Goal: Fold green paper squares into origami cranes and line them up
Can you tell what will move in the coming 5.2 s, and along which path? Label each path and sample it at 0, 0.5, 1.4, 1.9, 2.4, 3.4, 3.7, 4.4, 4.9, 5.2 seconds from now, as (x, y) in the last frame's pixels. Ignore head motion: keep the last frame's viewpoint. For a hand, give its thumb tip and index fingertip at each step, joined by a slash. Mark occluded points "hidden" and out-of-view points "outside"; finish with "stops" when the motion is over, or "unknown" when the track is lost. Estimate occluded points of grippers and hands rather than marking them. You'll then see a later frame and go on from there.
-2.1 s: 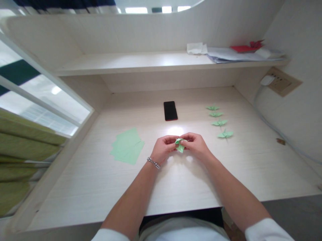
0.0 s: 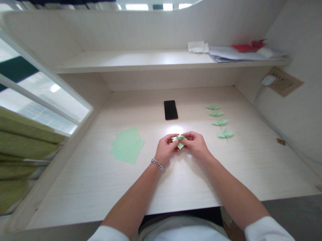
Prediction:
partly folded green origami paper: (180, 142) (181, 142) (180, 147) (181, 149) (182, 150) (181, 153) (181, 152) (183, 154) stops
left hand: (182, 141)/(180, 136) (182, 142)/(181, 137) (182, 142)/(180, 141) (183, 142)/(181, 144) (184, 144)/(182, 145) (183, 149)/(181, 151) stops
right hand: (180, 140)/(181, 137) (181, 139)/(182, 138) (180, 141)/(180, 138) (180, 140)/(180, 138) (181, 139)/(181, 137) (184, 142)/(184, 138) (187, 136)/(186, 133) (185, 140)/(186, 137) (183, 143)/(185, 138) (182, 145)/(182, 138)

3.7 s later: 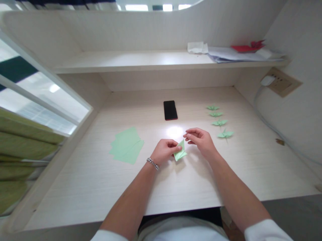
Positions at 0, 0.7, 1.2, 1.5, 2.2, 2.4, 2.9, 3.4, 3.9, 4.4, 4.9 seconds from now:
partly folded green origami paper: (180, 152) (182, 154) (181, 154) (181, 155) (180, 145) (179, 143) (179, 145) (181, 146) (179, 142) (183, 144) (181, 141)
left hand: (182, 148)/(181, 150) (184, 151)/(182, 153) (184, 150)/(182, 151) (184, 149)/(182, 151) (180, 143)/(181, 141) (179, 141)/(179, 138) (178, 142)/(178, 140) (181, 144)/(180, 141) (185, 149)/(180, 138) (186, 149)/(182, 141) (183, 145)/(178, 139)
right hand: (186, 136)/(186, 133) (184, 140)/(186, 137) (183, 143)/(184, 138) (181, 145)/(181, 138) (182, 141)/(182, 135) (181, 141)/(180, 138) (182, 143)/(180, 139) (182, 143)/(182, 140) (182, 142)/(184, 135) (183, 139)/(185, 134) (183, 140)/(183, 135)

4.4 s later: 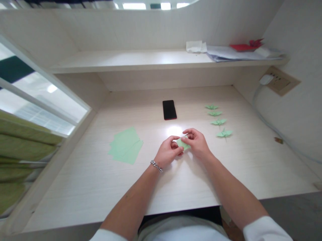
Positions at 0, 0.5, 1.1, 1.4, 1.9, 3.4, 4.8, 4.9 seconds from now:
partly folded green origami paper: (183, 143) (180, 140) (174, 137) (174, 135) (179, 141) stops
left hand: (185, 149)/(181, 141) (182, 144)/(177, 138) (172, 136)/(166, 132) (172, 134)/(172, 132) (180, 140)/(179, 137) (179, 141)/(177, 140) (178, 152)/(177, 150) (180, 151)/(176, 148)
right hand: (182, 139)/(184, 134) (182, 139)/(183, 134) (180, 140)/(178, 138) (178, 142)/(174, 141) (181, 139)/(178, 135) (182, 137)/(180, 132) (184, 141)/(180, 139) (184, 140)/(182, 138)

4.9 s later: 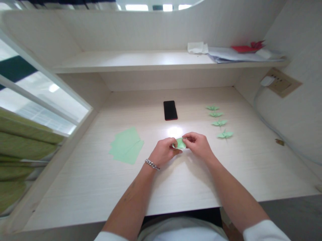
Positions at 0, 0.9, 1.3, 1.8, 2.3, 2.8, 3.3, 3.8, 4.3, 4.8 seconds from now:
partly folded green origami paper: (180, 143) (177, 138) (174, 139) (174, 141) (176, 140) (175, 142) (176, 142) (176, 143) stops
left hand: (181, 152)/(177, 149) (179, 144)/(178, 132) (175, 140)/(173, 131) (178, 140)/(176, 132) (176, 141)/(178, 137) (172, 140)/(177, 138) (172, 141)/(176, 138) (172, 141)/(176, 138) (171, 142)/(176, 140) (171, 143)/(173, 132)
right hand: (185, 140)/(183, 138) (182, 139)/(184, 139) (176, 143)/(178, 136) (179, 142)/(177, 139) (182, 140)/(178, 137) (178, 143)/(176, 140) (179, 141)/(176, 137) (179, 141)/(175, 137) (178, 140)/(175, 139) (176, 143)/(175, 139)

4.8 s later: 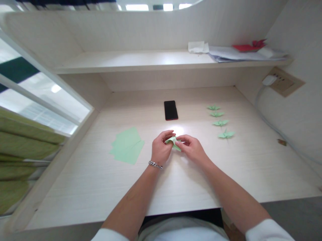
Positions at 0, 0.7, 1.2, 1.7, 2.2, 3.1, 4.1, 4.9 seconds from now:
partly folded green origami paper: (174, 143) (177, 145) (179, 140) (179, 139) stops
left hand: (172, 143)/(173, 132) (176, 141)/(177, 136) (181, 141)/(178, 135) (183, 142)/(180, 134) (184, 144)/(180, 134) (183, 143)/(178, 133) (183, 144)/(180, 135) (184, 144)/(181, 136)
right hand: (176, 143)/(176, 140) (178, 144)/(175, 137) (182, 137)/(180, 133) (184, 137)/(181, 132) (183, 137)/(182, 133) (180, 138)/(181, 131) stops

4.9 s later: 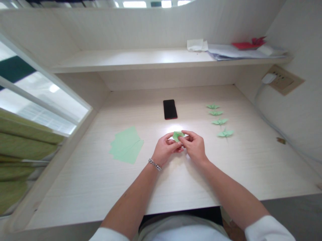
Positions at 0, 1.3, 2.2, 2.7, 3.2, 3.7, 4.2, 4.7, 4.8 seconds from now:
partly folded green origami paper: (178, 137) (177, 137) (177, 137) (176, 140) (175, 142) (176, 143) (178, 144) (176, 141) (177, 140)
left hand: (183, 143)/(181, 135) (183, 145)/(181, 137) (183, 145)/(180, 135) (182, 143)/(178, 137) (181, 146)/(179, 139) (181, 145)/(181, 141) (181, 149)/(182, 147) (182, 142)/(182, 138) (181, 142)/(181, 135)
right hand: (180, 137)/(181, 132) (179, 138)/(180, 133) (179, 138)/(181, 133) (179, 139)/(178, 136) stops

